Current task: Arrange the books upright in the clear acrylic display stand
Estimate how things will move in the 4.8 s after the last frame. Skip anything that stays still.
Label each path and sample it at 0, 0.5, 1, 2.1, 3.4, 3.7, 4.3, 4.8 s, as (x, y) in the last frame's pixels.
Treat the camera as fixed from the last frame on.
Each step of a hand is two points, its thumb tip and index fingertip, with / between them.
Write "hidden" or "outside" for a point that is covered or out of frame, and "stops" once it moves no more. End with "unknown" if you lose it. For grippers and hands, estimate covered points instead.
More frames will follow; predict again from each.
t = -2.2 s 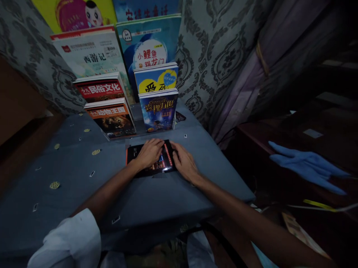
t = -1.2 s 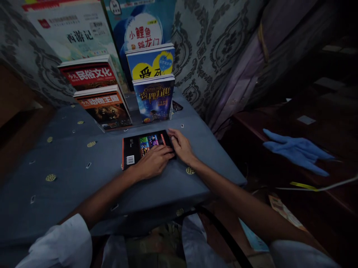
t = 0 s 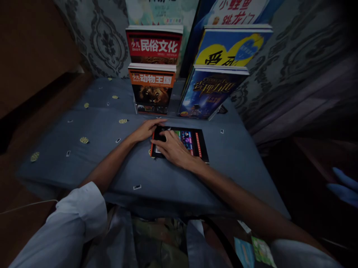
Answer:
red and black landmarks book (名胜典故): (179, 144) (179, 143) (177, 143) (179, 190) (170, 141) (168, 140) (169, 140) (174, 148)
left hand: (155, 127)/(168, 121) (159, 129)/(168, 125) (170, 141)/(168, 129) (143, 205)/(157, 177) (161, 137)/(166, 124) (155, 134)/(158, 125) (157, 133)/(158, 125) (160, 152)/(154, 150)
right hand: (156, 148)/(148, 142) (166, 154)/(159, 145) (190, 141)/(187, 131) (210, 195)/(196, 181) (187, 143)/(185, 140) (176, 139)/(172, 133) (191, 158)/(189, 147) (192, 133)/(185, 131)

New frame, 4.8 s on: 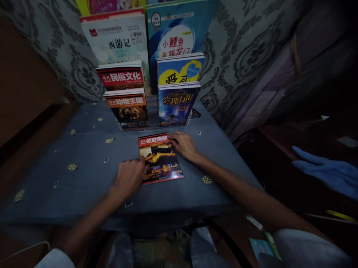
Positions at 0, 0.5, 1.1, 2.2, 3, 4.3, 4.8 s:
red and black landmarks book (名胜典故): (159, 158) (159, 158) (159, 158) (158, 157) (157, 156) (152, 151) (155, 152)
left hand: (146, 164)/(141, 163) (145, 152)/(147, 143) (159, 144)/(161, 137) (166, 154)/(174, 147) (167, 187)/(184, 178) (139, 146)/(142, 137) (136, 142)/(142, 135)
right hand: (173, 140)/(167, 140) (172, 145)/(166, 143) (174, 142)/(168, 134) (178, 138)/(174, 129) (175, 140)/(169, 135) (148, 152)/(142, 147) (147, 142)/(145, 134)

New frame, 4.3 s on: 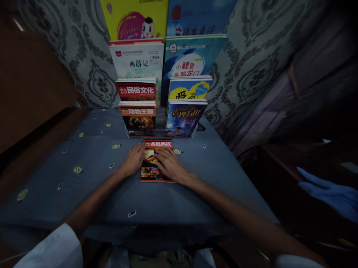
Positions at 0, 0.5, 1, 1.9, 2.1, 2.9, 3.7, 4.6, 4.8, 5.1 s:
left hand: (144, 154)/(148, 146) (142, 149)/(147, 143) (147, 149)/(148, 142) (168, 144)/(172, 141) (169, 146)/(173, 142) (175, 183)/(181, 178) (152, 193)/(162, 178) (151, 183)/(157, 168) (150, 161)/(152, 151) (149, 154)/(148, 145)
right hand: (154, 161)/(148, 155) (152, 150)/(151, 143) (168, 147)/(164, 140) (168, 148)/(170, 132) (173, 148)/(171, 130) (167, 149)/(165, 140) (166, 150)/(164, 141) (174, 181)/(168, 167) (174, 181)/(168, 167) (171, 174)/(166, 160)

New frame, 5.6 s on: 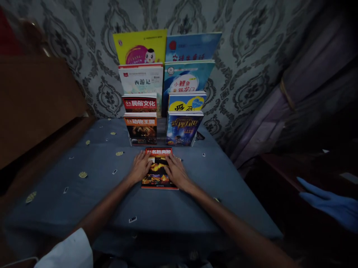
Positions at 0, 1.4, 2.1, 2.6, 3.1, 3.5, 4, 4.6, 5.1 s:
red and black landmarks book (名胜典故): (159, 168) (159, 175) (158, 175) (159, 174) (159, 174) (158, 174) (159, 172) (155, 174) (155, 175)
left hand: (150, 161)/(150, 153) (146, 165)/(147, 157) (147, 165)/(148, 158) (152, 166)/(149, 155) (160, 174)/(166, 157) (163, 193)/(178, 176) (162, 221)/(176, 195) (163, 185)/(158, 168) (145, 160)/(147, 158)
right hand: (166, 167)/(164, 158) (167, 173)/(164, 161) (158, 158)/(151, 152) (168, 153)/(164, 148) (166, 151)/(164, 148) (167, 152)/(164, 148) (166, 156)/(164, 149) (161, 176)/(162, 165) (162, 181)/(161, 169)

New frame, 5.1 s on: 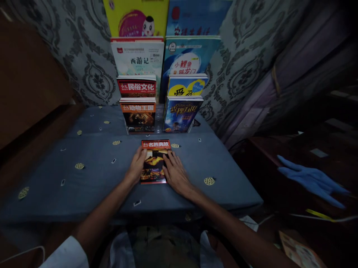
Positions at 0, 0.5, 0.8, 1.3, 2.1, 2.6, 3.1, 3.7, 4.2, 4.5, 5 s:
red and black landmarks book (名胜典故): (155, 162) (153, 165) (149, 151) (143, 139) (140, 113) (141, 115) stops
left hand: (145, 148)/(146, 146) (141, 146)/(142, 148) (138, 148)/(135, 139) (128, 139)/(126, 130) (123, 110)/(125, 109) (124, 113)/(126, 113) (124, 116)/(122, 107) (127, 111)/(132, 98) (127, 111)/(133, 99) (128, 112)/(130, 97) (127, 110)/(124, 101)
right hand: (163, 167)/(161, 156) (165, 169)/(164, 154) (166, 153)/(169, 138) (161, 140)/(156, 134) (156, 113)/(152, 111) (156, 116)/(153, 115) (154, 120)/(152, 119) (155, 121)/(153, 120) (153, 117)/(155, 106) (152, 115)/(155, 104) (151, 109)/(154, 99)

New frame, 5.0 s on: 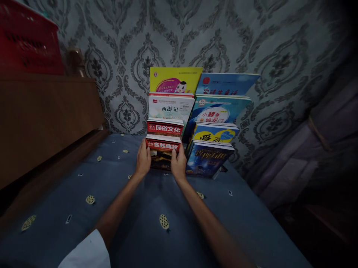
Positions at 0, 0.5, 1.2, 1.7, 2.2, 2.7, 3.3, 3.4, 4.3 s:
left hand: (149, 146)/(148, 136) (149, 146)/(148, 138) (151, 133)/(146, 123) (149, 131)/(150, 124) (150, 130)/(147, 116) (149, 128)/(152, 116) (145, 129)/(148, 117) (146, 129)/(150, 118) (147, 119)/(150, 121)
right hand: (174, 149)/(177, 139) (174, 149)/(175, 140) (174, 141)/(178, 131) (174, 137)/(179, 125) unknown

